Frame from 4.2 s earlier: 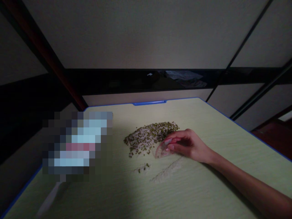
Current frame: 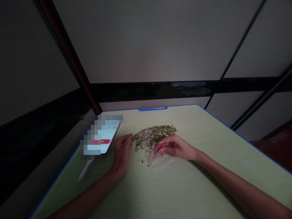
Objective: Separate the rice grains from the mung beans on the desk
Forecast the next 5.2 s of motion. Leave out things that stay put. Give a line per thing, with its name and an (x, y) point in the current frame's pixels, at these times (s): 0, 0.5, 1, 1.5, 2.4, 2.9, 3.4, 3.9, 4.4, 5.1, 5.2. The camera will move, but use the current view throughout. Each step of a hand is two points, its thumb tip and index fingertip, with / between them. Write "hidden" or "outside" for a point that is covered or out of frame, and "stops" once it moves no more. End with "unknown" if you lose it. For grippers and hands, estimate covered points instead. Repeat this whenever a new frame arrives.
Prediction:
clear pink plastic protractor: (156, 154) (162, 158) (162, 151) (158, 150) (153, 157) (160, 163) (158, 148) (156, 156) (151, 158) (153, 156) (152, 152)
small heap of white rice grains: (164, 162) (164, 162) (164, 162) (164, 162) (164, 162) (161, 167) (157, 169) stops
left hand: (133, 136)/(128, 147) (132, 131)/(127, 141) (134, 130)/(129, 142) (134, 130)/(130, 142) stops
right hand: (157, 153)/(154, 153) (164, 157)/(161, 157) (163, 151)/(160, 149) (161, 150)/(157, 149) (156, 155)/(152, 155) (161, 161)/(158, 162) (160, 148)/(156, 147) (158, 155)/(154, 154) (154, 157)/(150, 157) (154, 156)/(150, 154) (155, 153)/(151, 151)

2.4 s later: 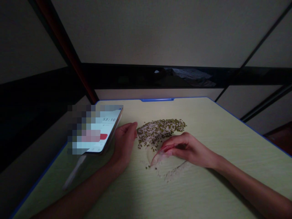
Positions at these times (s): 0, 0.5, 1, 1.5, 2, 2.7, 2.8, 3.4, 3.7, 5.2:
clear pink plastic protractor: (160, 156) (170, 165) (167, 146) (164, 155) (158, 158) (160, 156) (159, 150) (157, 150) (148, 153) (153, 156)
small heap of white rice grains: (174, 172) (174, 172) (169, 176) stops
right hand: (164, 155)/(159, 154) (172, 163)/(167, 164) (170, 147)/(164, 144) (166, 155)/(161, 153) (161, 158)/(156, 157) (162, 156)/(156, 153) (163, 152)/(157, 149) (160, 150)/(154, 147) (151, 152)/(145, 152) (156, 155)/(150, 153)

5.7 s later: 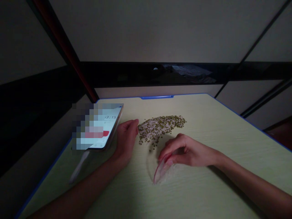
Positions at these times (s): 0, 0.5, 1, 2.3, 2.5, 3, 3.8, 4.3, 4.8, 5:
clear pink plastic protractor: (162, 169) (195, 136) (183, 148) (164, 145) (167, 146) (170, 144) (167, 145) stops
small heap of white rice grains: (168, 172) (172, 168) (170, 168) (170, 175) stops
right hand: (164, 165)/(157, 164) (198, 135)/(194, 132) (187, 149)/(185, 147) (168, 144)/(164, 143) (167, 142)/(164, 141) (171, 141)/(167, 139) (168, 142)/(162, 140) stops

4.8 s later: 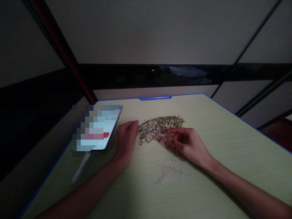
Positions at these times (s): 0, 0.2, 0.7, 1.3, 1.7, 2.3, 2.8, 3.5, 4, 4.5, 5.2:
clear pink plastic protractor: (168, 144) (167, 144) (167, 146) (167, 147) (165, 143) (160, 142) (157, 141) (153, 141) (152, 141) (149, 139) (147, 149)
right hand: (168, 140)/(162, 137) (168, 141)/(162, 138) (169, 144)/(162, 140) (167, 144)/(160, 141) (166, 142)/(160, 139) (164, 142)/(157, 139) (163, 140)/(156, 140) (160, 141)/(152, 141) (158, 140)/(152, 140) (155, 139)/(149, 139) (150, 146)/(143, 146)

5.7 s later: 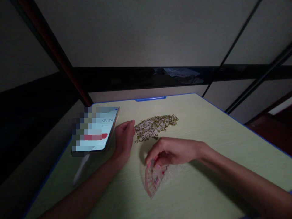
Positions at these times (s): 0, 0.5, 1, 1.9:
clear pink plastic protractor: (155, 177) (183, 196) (179, 137) (197, 181)
small heap of white rice grains: (169, 173) (194, 191) (195, 189) (200, 197)
right hand: (154, 171)/(146, 174) (179, 190)/(173, 197) (180, 137)/(176, 138) (199, 177)/(194, 180)

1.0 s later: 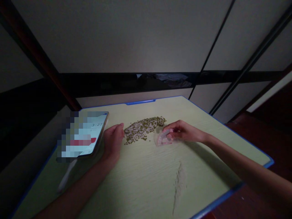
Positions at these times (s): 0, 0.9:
clear pink plastic protractor: (165, 137) (180, 176)
small heap of white rice grains: (179, 183) (183, 190)
right hand: (166, 137)/(163, 139) (182, 172)/(178, 175)

